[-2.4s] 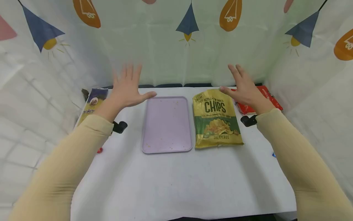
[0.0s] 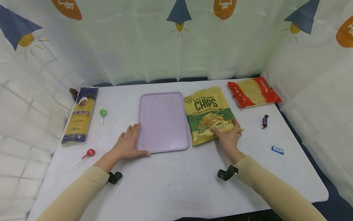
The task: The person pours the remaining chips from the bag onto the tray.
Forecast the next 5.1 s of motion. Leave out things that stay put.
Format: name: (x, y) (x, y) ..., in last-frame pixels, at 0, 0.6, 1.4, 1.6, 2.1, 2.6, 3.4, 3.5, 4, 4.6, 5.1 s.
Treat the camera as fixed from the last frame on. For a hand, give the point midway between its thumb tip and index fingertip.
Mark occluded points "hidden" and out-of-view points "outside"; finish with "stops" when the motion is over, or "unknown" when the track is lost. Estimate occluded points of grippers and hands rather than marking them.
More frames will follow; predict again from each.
yellow and green chips bag: (210, 116) (211, 113) (219, 107) (212, 108) (198, 107) (195, 108) (189, 98) (188, 96) (187, 92) (186, 95) (185, 102)
right hand: (220, 122) (224, 121) (237, 113) (233, 110) (217, 103) (212, 100) (203, 89) (202, 87) (199, 83) (199, 86) (200, 92)

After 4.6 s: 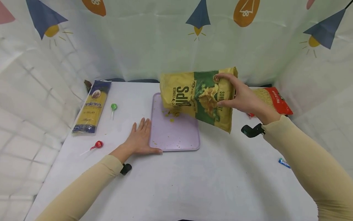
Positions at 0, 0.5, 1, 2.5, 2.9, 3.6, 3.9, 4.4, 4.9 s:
yellow and green chips bag: (199, 97) (198, 104) (198, 113) (198, 119) (197, 111) (198, 96) (196, 91) (192, 88) (186, 91)
right hand: (213, 89) (213, 96) (213, 105) (215, 110) (213, 102) (211, 84) (208, 80) (203, 76) (198, 79)

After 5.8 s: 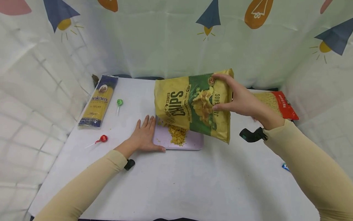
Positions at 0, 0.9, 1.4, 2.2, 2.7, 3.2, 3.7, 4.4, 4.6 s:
yellow and green chips bag: (194, 104) (200, 115) (203, 114) (214, 116) (212, 115) (209, 112) (210, 112) (211, 105) (209, 102)
right hand: (208, 91) (216, 104) (218, 103) (228, 102) (226, 101) (220, 97) (220, 97) (220, 92) (220, 87)

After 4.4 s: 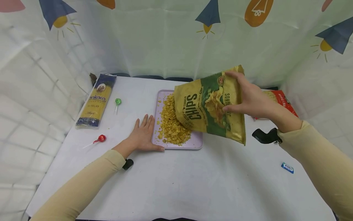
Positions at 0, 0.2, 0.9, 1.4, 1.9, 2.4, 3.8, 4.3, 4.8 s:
yellow and green chips bag: (210, 105) (208, 102) (205, 99) (207, 99) (206, 99) (209, 91) (205, 98) (203, 104) (205, 100)
right hand: (220, 91) (219, 87) (216, 85) (217, 86) (216, 84) (217, 76) (211, 79) (209, 82) (211, 79)

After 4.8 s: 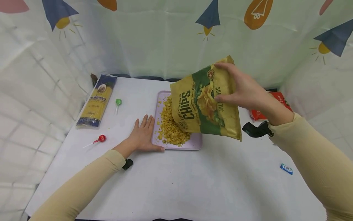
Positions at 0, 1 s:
yellow and green chips bag: (205, 101) (196, 85)
right hand: (211, 79) (199, 63)

